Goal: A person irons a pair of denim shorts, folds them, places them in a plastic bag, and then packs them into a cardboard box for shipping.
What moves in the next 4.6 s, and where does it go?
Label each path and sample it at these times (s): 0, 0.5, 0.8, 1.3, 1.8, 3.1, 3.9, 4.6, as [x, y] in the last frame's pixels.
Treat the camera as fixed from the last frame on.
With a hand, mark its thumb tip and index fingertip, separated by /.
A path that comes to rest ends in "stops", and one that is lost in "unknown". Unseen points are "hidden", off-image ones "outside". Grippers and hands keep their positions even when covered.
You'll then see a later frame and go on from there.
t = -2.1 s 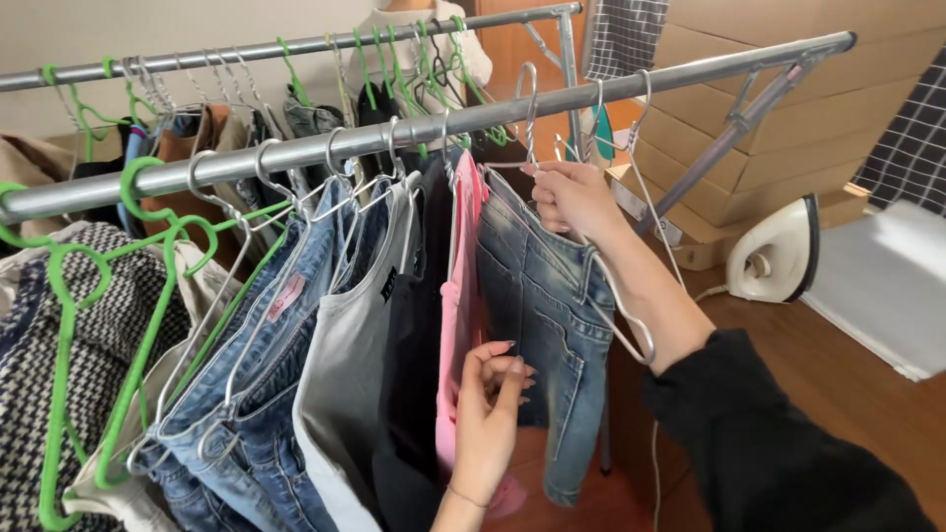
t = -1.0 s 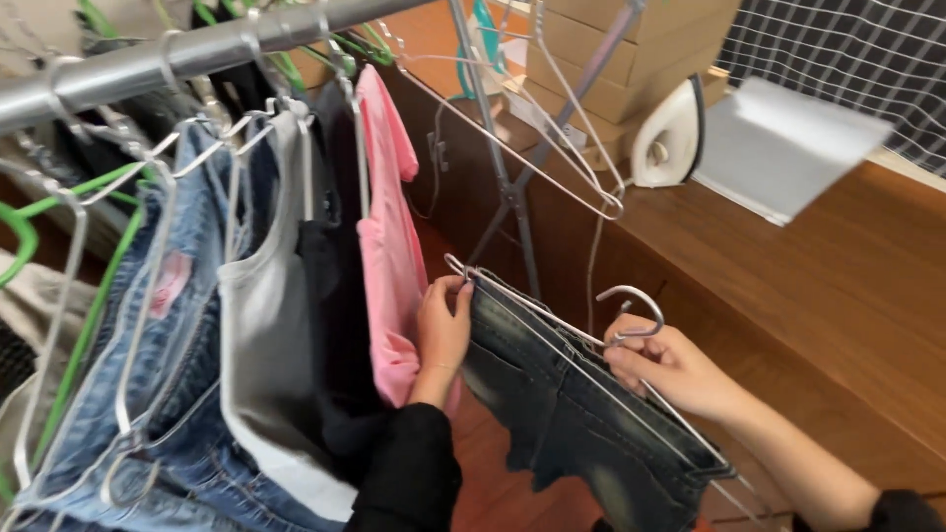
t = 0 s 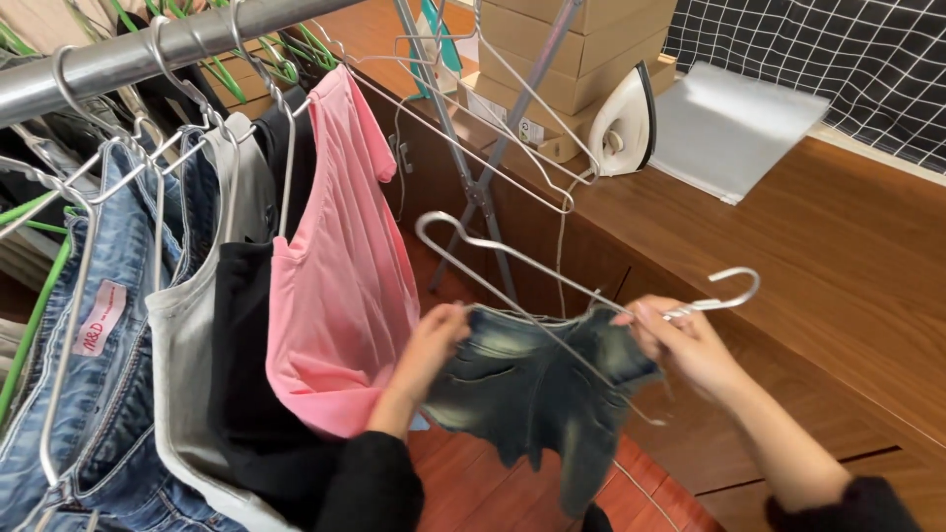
faded blue denim shorts: [535, 392] [544, 438] [492, 407] [464, 321] [455, 357] [775, 481] [872, 380] [868, 389]
silver metal hanger: [576, 310] [516, 239] [509, 258] [449, 165] [429, 161] [446, 165] hidden hidden
left hand: [460, 306]/[466, 317] [536, 361]/[534, 348] [507, 349]/[485, 348] [442, 265]/[421, 257] [439, 266]/[423, 273] [661, 401]/[655, 385] [887, 179]/[878, 167] [848, 260]/[859, 239]
right hand: [642, 305]/[619, 319] [568, 222]/[545, 236] [502, 240]/[489, 215] [384, 52]/[386, 85] [399, 112]/[395, 94] outside outside outside

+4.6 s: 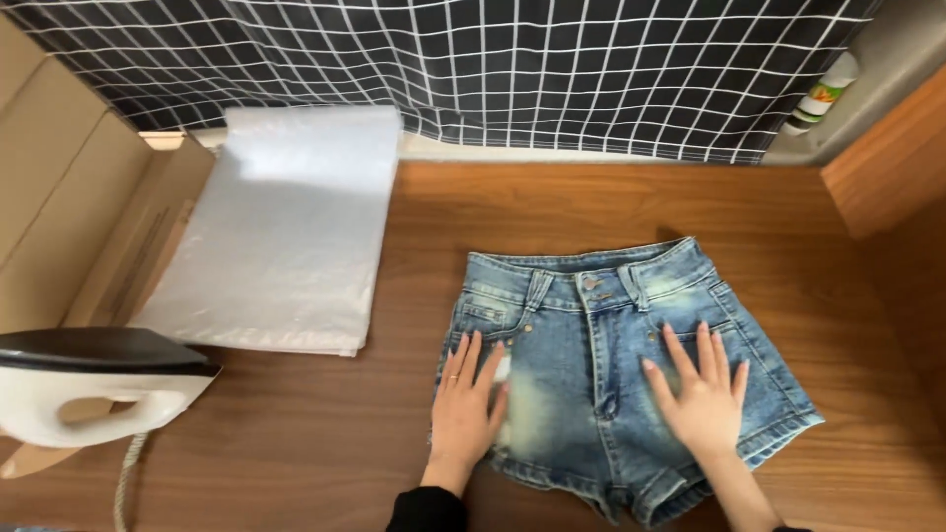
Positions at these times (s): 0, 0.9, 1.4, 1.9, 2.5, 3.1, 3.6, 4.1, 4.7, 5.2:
faded blue denim shorts: [609, 377] [650, 366] stops
white electric iron: [100, 387] [88, 403] [276, 465] [556, 369] [549, 335] [541, 326] [619, 326] [636, 325] [644, 429] [564, 417]
left hand: [507, 382]/[502, 343] [105, 452]/[95, 439] [273, 448]/[288, 431] [600, 334]/[594, 340] [570, 294]/[560, 317] [517, 416]/[509, 367] [520, 417]/[524, 368] [667, 300]/[663, 318] [682, 430]/[678, 454] [566, 416]/[532, 402]
right hand: [645, 367]/[664, 326] [660, 369]/[666, 346] [660, 375]/[665, 351] [689, 380]/[691, 355] [728, 354]/[730, 324] [540, 320]/[546, 281] [649, 316]/[646, 290] [685, 341]/[691, 316] [689, 344]/[692, 317] [678, 352]/[683, 323]

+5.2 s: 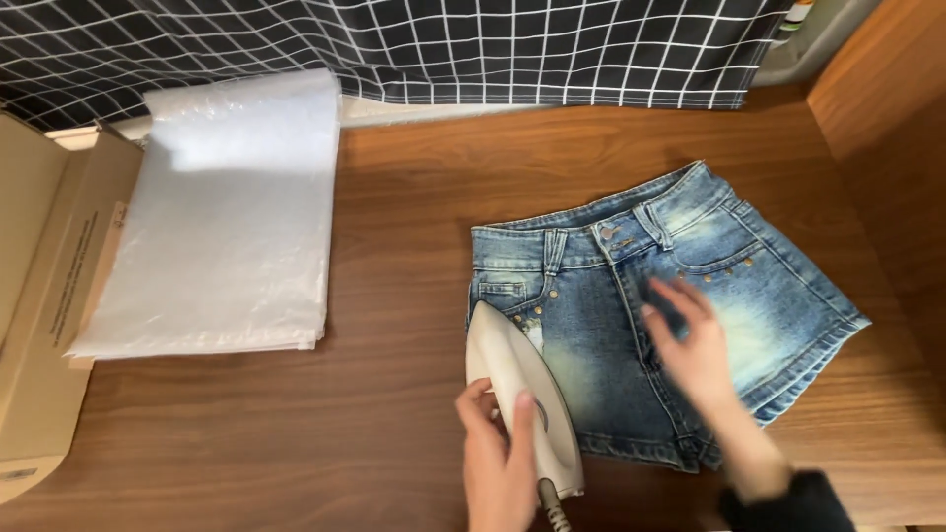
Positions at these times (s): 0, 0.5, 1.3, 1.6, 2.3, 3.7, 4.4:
white electric iron: [517, 402] [523, 400] [674, 438] [647, 341] [732, 291] [579, 291] [596, 402]
left hand: [522, 398]/[492, 383] [463, 346]/[467, 326] [486, 360]/[468, 312] [515, 328]/[513, 287] [537, 311]/[550, 265] [541, 392]/[534, 346] [537, 391]/[522, 339]
right hand: [647, 312]/[652, 280] [493, 435]/[503, 373] [668, 450]/[649, 393] [628, 340]/[620, 310] [718, 298]/[716, 272] [585, 284]/[606, 244] [595, 454]/[622, 392]

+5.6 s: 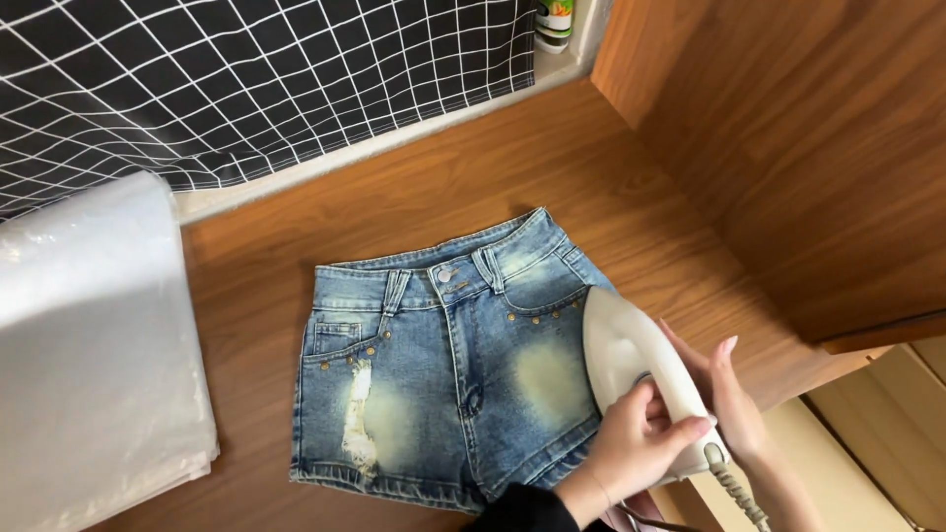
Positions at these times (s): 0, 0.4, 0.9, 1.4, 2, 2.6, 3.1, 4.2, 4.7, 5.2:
faded blue denim shorts: [464, 362] [464, 362] [464, 362] [464, 362] [447, 350] [469, 340] [492, 365] [489, 350] stops
white electric iron: [646, 381] [532, 431] [635, 390] [760, 293] [800, 306] [805, 323] [805, 323] [787, 287] [525, 307] [589, 275]
left hand: [709, 423]/[691, 395] [584, 478]/[567, 430] [714, 478]/[665, 404] [620, 277]/[603, 254] [579, 283]/[554, 256] [286, 369]/[350, 278] [321, 377]/[299, 338] [478, 305]/[451, 274] [464, 306]/[445, 273] [459, 309]/[445, 274]
right hand: [725, 335]/[654, 324] [662, 360]/[637, 350] [661, 386]/[641, 381] [781, 350]/[772, 323] [780, 364]/[795, 346] [621, 281]/[563, 268] [585, 219]/[600, 229] [758, 356]/[775, 343] [525, 289]/[521, 285] [578, 260]/[586, 240]

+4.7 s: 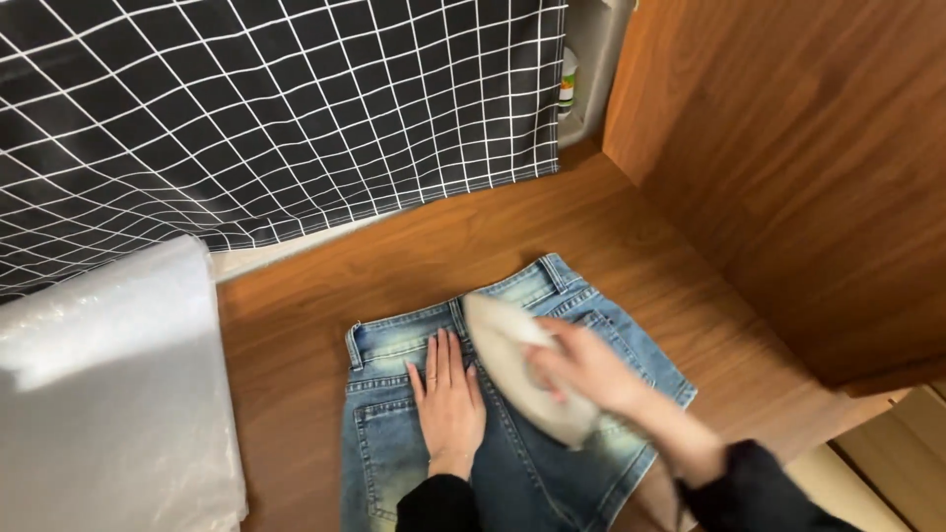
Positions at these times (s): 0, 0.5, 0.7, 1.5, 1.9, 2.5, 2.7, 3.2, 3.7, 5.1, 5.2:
white electric iron: [528, 369] [592, 337] [616, 330] [588, 337] [523, 360] [542, 402] [574, 465] [642, 416] [669, 395] [451, 399] [450, 401]
left hand: [471, 368]/[452, 335] [466, 370]/[453, 336] [464, 368]/[451, 336] [639, 350]/[622, 341] [560, 379]/[540, 356] [499, 445]/[482, 409] [498, 447]/[480, 410] [497, 447]/[479, 411] [694, 427]/[667, 395] [469, 395]/[476, 400] [467, 395]/[472, 404]
right hand: [527, 351]/[524, 347] [579, 322]/[587, 302] [615, 305]/[629, 327] [681, 346]/[644, 337] [639, 339]/[627, 332] [539, 383]/[525, 340] [579, 463]/[553, 405] [646, 403]/[632, 356] [695, 350]/[675, 338] [659, 408]/[665, 370] [659, 408]/[666, 370]

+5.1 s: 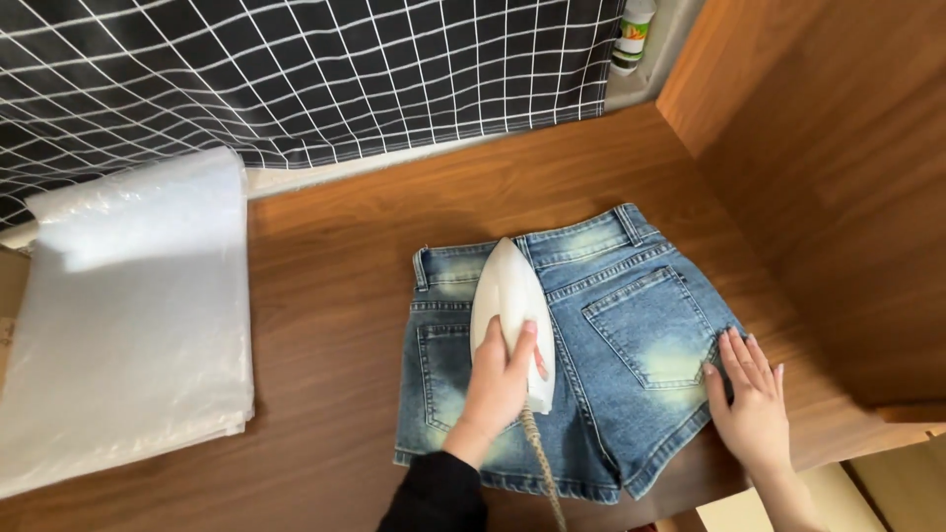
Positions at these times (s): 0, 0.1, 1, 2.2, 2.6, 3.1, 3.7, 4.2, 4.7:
white electric iron: [511, 325] [511, 326] [446, 341] [542, 319] [541, 364] [531, 437] [440, 439] [552, 432] [438, 407]
left hand: [531, 323]/[533, 332] [529, 324]/[528, 335] [432, 410]/[417, 367] [535, 318]/[525, 301] [560, 337]/[563, 357] [562, 429]/[559, 446] [379, 384]/[385, 361] [466, 393]/[442, 353] [405, 446]/[419, 440]
right hand: [707, 373]/[720, 338] [707, 373]/[720, 338] [433, 338]/[444, 314] [611, 317]/[605, 308] [605, 336]/[597, 326] [611, 334]/[601, 324] [452, 429]/[450, 414] [550, 431]/[556, 417] [432, 471]/[441, 414]

